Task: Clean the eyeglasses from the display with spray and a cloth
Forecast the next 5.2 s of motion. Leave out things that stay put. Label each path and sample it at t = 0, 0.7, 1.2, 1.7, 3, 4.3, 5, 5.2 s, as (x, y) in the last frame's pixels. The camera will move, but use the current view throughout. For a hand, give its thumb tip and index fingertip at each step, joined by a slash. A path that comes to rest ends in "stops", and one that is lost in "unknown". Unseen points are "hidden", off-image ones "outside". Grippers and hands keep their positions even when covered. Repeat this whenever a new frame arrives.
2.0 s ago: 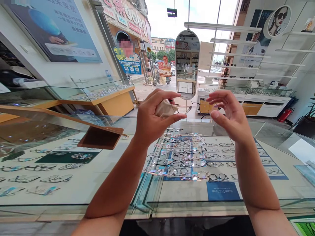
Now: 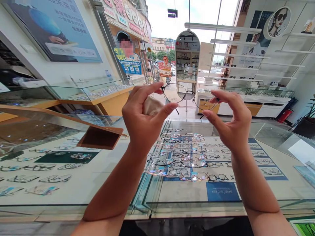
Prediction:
beige cleaning cloth: (153, 106) (157, 109) (158, 111) (156, 106) (157, 107) (156, 105) (158, 105) (161, 106)
left hand: (178, 101)/(167, 83) (180, 108)/(170, 93) (183, 110)/(171, 92) (180, 107)/(172, 95) (182, 107)/(172, 95) (180, 105)/(170, 98) (180, 103)/(172, 91) (182, 104)/(171, 91)
right hand: (203, 110)/(206, 93) (207, 109)/(206, 94) (206, 110)/(205, 95) (203, 111)/(204, 96) (203, 111)/(202, 98) (202, 110)/(202, 96) (200, 108)/(201, 93) (198, 110)/(199, 93)

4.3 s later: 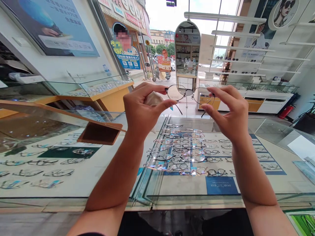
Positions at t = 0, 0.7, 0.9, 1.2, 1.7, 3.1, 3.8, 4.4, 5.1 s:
beige cleaning cloth: (154, 100) (156, 99) (159, 100) (160, 101) (154, 103) (157, 104) (158, 104) (159, 107) (168, 135)
black round eyeglasses: (190, 94) (188, 92) (187, 93) (189, 95) (182, 89) (184, 90) (183, 89) (183, 93) (194, 93)
left hand: (178, 99)/(168, 92) (179, 97)/(170, 84) (181, 98)/(170, 85) (182, 98)/(169, 89) (176, 96)/(158, 83) (179, 97)/(160, 81) (180, 97)/(161, 79) (180, 98)/(158, 82) (180, 93)/(172, 95)
right hand: (202, 104)/(202, 89) (200, 102)/(201, 86) (197, 105)/(198, 87) (198, 103)/(199, 85) (209, 95)/(203, 88) (210, 93)/(200, 90) (210, 94)/(200, 91) (211, 94)/(200, 94) (202, 103)/(201, 98)

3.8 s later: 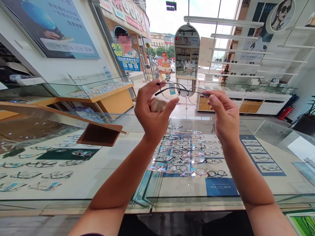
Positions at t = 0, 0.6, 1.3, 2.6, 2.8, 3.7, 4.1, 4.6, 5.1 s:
beige cleaning cloth: (158, 106) (160, 108) (168, 136) (151, 127) (151, 126) (154, 128) (151, 133) (141, 162) (152, 163)
black round eyeglasses: (183, 92) (182, 95) (193, 95) (193, 110) (191, 119) (189, 128) (194, 130) stops
left hand: (179, 99)/(162, 82) (180, 100)/(159, 85) (180, 95)/(172, 97) (153, 78)/(159, 90) (152, 81)/(160, 90) (160, 83)/(166, 94) (164, 96)/(155, 97) (176, 136)/(170, 142) (156, 166)/(152, 170)
right hand: (209, 96)/(199, 93) (210, 96)/(200, 96) (201, 105)/(200, 100) (193, 115)/(194, 117) (195, 122)/(193, 123) (196, 129)/(193, 132) (208, 121)/(204, 120) (220, 130)/(216, 130) (213, 130)/(215, 133)

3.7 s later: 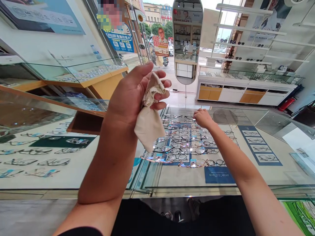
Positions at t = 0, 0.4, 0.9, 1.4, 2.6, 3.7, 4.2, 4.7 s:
beige cleaning cloth: (150, 117) (144, 123) (130, 162) (150, 153) (144, 142) (161, 122) (168, 116) (171, 114)
black round eyeglasses: (188, 118) (195, 120) (195, 120) (195, 120) (195, 120) hidden hidden hidden
rose-gold eyeglasses with tag: hidden hidden hidden (164, 155) (167, 135) (190, 92) (189, 83) (193, 88)
left hand: (155, 59)/(162, 74) (158, 74)/(147, 76) (175, 128)/(168, 136) (154, 156)/(151, 160) (172, 131)/(165, 131) (191, 95)/(186, 101) (188, 86)/(182, 94) (192, 89)/(184, 97)
right hand: (196, 119)/(193, 122) (210, 110)/(205, 109) (221, 121)/(217, 121) (214, 120)/(216, 124) (212, 124)/(213, 121) (220, 82)/(207, 105) (232, 65)/(220, 88) (223, 84)/(217, 110)

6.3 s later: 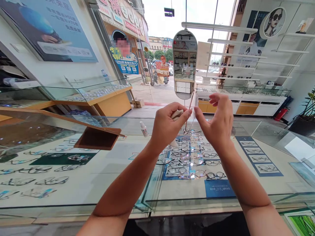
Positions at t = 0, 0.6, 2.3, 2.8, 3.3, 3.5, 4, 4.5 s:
beige cleaning cloth: (176, 115) (161, 108) hidden (167, 137) (158, 129) (155, 126) (149, 120) (169, 126)
rose-gold eyeglasses with tag: (192, 106) (178, 95) (171, 129) (182, 125) (196, 114) (197, 111) (200, 108) (199, 106)
small white spray bottle: (144, 129) (144, 129) (144, 129) (144, 129) (144, 129) (142, 123) (138, 104) (162, 108)
left hand: (191, 112)/(188, 117) (172, 98)/(171, 107) unknown
right hand: (197, 107)/(206, 97) (201, 119)/(196, 111) (169, 137)/(159, 145) (182, 130)/(171, 138) (197, 119)/(185, 122) (196, 115)/(185, 119) (198, 109)/(189, 112) (196, 108)/(189, 110)

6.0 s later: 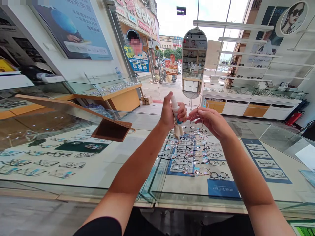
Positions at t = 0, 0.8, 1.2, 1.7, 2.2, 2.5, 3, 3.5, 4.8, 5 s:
beige cleaning cloth: (178, 130) hidden hidden (164, 130) (147, 139) (147, 140) (146, 140) hidden (188, 147) (189, 150)
rose-gold eyeglasses with tag: (198, 111) (197, 110) (198, 107) (219, 115) (219, 124) (214, 126) (212, 129) (216, 127) (197, 136) (199, 136)
small white spray bottle: (176, 110) (179, 107) (168, 110) (160, 112) (152, 121) (154, 124) stops
left hand: (169, 85)/(176, 112) (178, 92)/(180, 115) (192, 102)/(184, 119) (165, 114)/(163, 111) (156, 124)/(154, 121) (157, 127)/(155, 123) (146, 120)/(148, 120) unknown
right hand: (196, 110)/(190, 115) (195, 109)/(189, 112) (199, 105)/(193, 107) (218, 114)/(212, 114) (218, 123)/(213, 123) (212, 127)/(207, 128) (209, 131)/(203, 133) (213, 128)/(207, 129) (199, 138)/(194, 139) (202, 135)/(197, 135)

